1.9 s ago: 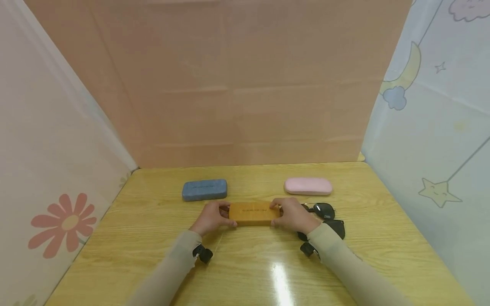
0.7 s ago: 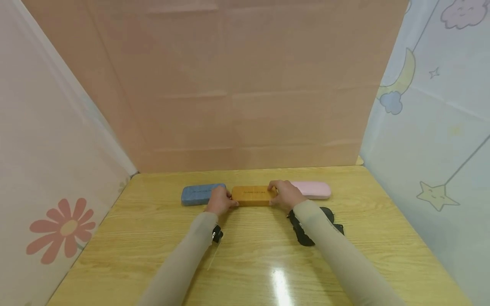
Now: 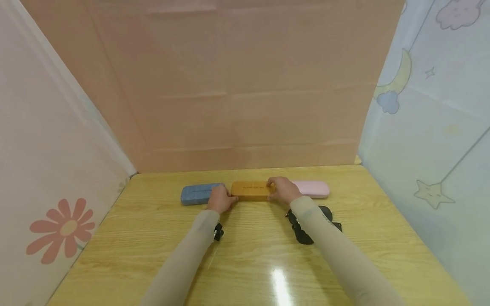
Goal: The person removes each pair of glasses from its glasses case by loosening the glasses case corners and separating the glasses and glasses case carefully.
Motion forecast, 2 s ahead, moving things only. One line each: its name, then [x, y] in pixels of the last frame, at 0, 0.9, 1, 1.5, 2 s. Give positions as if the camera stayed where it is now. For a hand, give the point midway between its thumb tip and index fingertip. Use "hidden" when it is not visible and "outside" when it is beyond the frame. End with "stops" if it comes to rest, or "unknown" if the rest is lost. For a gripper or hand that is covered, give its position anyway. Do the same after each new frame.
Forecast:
left hand: [238, 204] [229, 218] stops
right hand: [271, 194] [312, 192] stops

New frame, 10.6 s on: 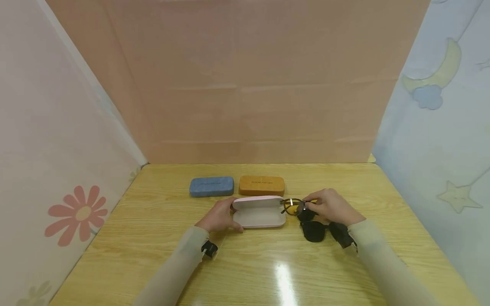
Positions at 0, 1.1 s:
orange-lens glasses: [302, 206] [313, 189]
right hand: [309, 206] [318, 188]

